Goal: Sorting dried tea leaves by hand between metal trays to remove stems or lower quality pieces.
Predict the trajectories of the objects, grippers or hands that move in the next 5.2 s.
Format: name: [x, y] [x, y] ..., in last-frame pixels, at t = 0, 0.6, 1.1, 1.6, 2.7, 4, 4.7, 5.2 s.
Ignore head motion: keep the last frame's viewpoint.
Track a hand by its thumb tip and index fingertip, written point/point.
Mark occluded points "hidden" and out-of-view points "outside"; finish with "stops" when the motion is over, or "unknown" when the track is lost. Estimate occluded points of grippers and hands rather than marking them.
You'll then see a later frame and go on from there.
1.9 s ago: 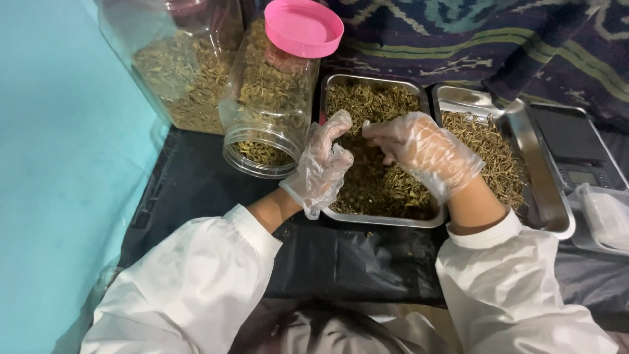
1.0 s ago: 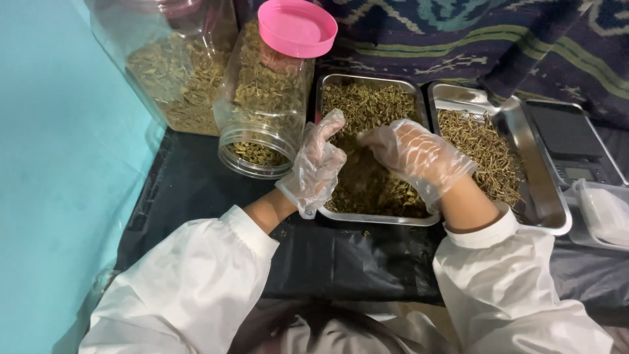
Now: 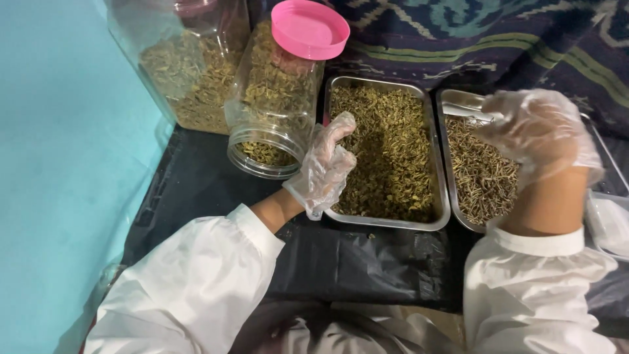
right hand: [493, 134]/[475, 124] [402, 170]/[378, 131] [403, 129]/[395, 93] [442, 156]/[411, 159] [360, 161]/[361, 140] [385, 149]/[378, 146] [398, 123]/[390, 112] [405, 119]/[397, 113]

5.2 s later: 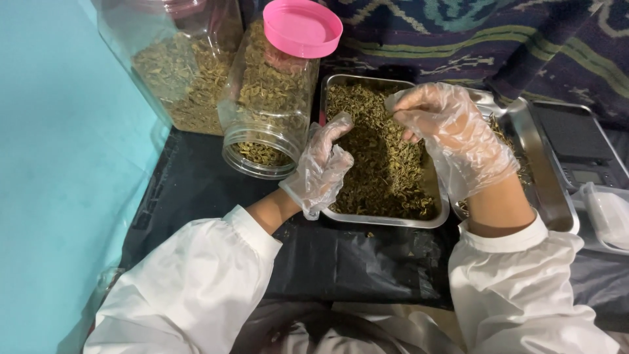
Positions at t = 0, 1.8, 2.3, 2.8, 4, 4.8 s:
left hand: [350, 156]/[346, 122] [352, 158]/[359, 136] [351, 158]/[352, 132] [351, 159]/[349, 126] [345, 158]/[341, 120] [345, 163]/[341, 118]
right hand: [402, 116]/[393, 110] [496, 118]/[486, 123] [397, 186]/[392, 189] [406, 145]/[379, 139] [378, 143]/[359, 129] [404, 131]/[392, 124]

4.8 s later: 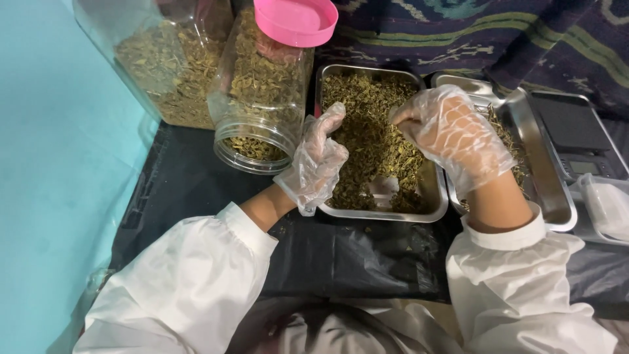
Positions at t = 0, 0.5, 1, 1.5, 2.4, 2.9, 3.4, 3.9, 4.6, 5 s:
left hand: [343, 156]/[338, 109] [348, 152]/[342, 115] [349, 154]/[344, 114] [346, 154]/[340, 110] [344, 156]/[345, 114] [346, 158]/[346, 118] stops
right hand: [404, 121]/[391, 115] [485, 88]/[474, 76] [405, 126]/[392, 119] [403, 133]/[394, 129] [382, 139]/[377, 134] [399, 126]/[392, 126] [489, 103]/[493, 113] [522, 101]/[522, 103] [414, 116]/[414, 113] [414, 119]/[404, 117]

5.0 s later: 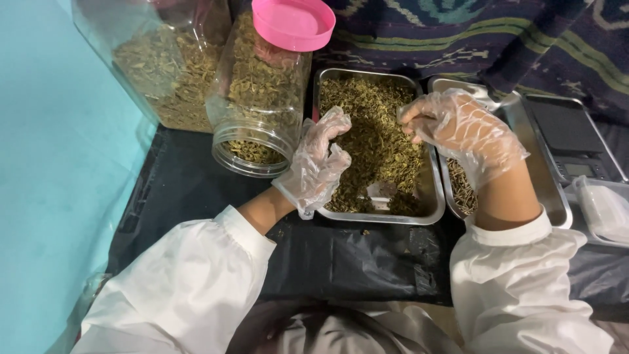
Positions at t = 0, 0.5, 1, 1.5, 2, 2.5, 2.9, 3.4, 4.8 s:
right hand: [411, 122]/[401, 120] [418, 117]/[405, 106] [475, 116]/[477, 120] [429, 137]/[418, 132] [418, 117]/[411, 110] [413, 121]/[402, 122] [409, 120]/[404, 117] [404, 123]/[401, 121] [488, 114]/[481, 113]

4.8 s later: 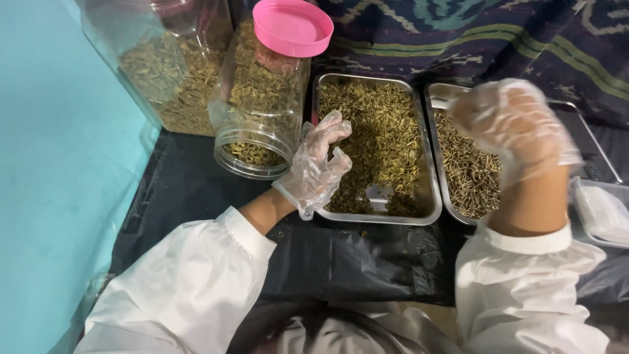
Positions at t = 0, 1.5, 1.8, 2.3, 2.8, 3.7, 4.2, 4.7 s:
left hand: [344, 156]/[348, 131] [348, 160]/[346, 135] [348, 160]/[349, 135] [346, 156]/[350, 136] [339, 153]/[329, 116] [343, 157]/[325, 114] [336, 154]/[330, 116] [338, 155]/[333, 118]
right hand: [481, 117]/[474, 116] [391, 115]/[387, 111] [393, 121]/[391, 121] [416, 118]/[412, 123] [462, 124]/[453, 117] [391, 137]/[378, 111] [403, 97]/[392, 93] [382, 110]/[419, 108]

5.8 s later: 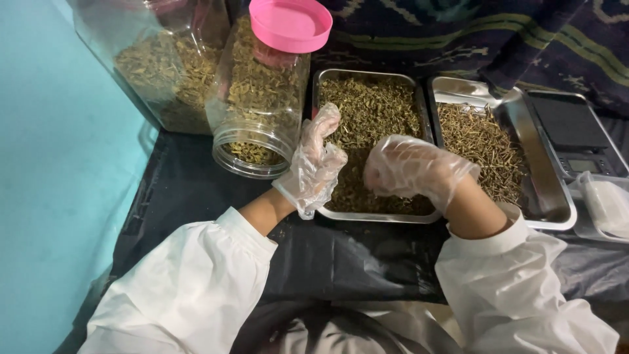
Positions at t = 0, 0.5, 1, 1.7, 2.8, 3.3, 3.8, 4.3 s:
left hand: [348, 154]/[332, 113] [346, 150]/[335, 115] [351, 152]/[336, 114] [350, 154]/[339, 119] [342, 152]/[335, 118] [344, 140]/[328, 107] [349, 153]/[336, 114] [343, 154]/[334, 115]
right hand: [386, 173]/[372, 172] [384, 153]/[376, 145] [380, 158]/[370, 148] [367, 161]/[371, 153] [489, 128]/[453, 122] [364, 139]/[350, 124] [397, 125]/[388, 111] [393, 144]/[382, 100]

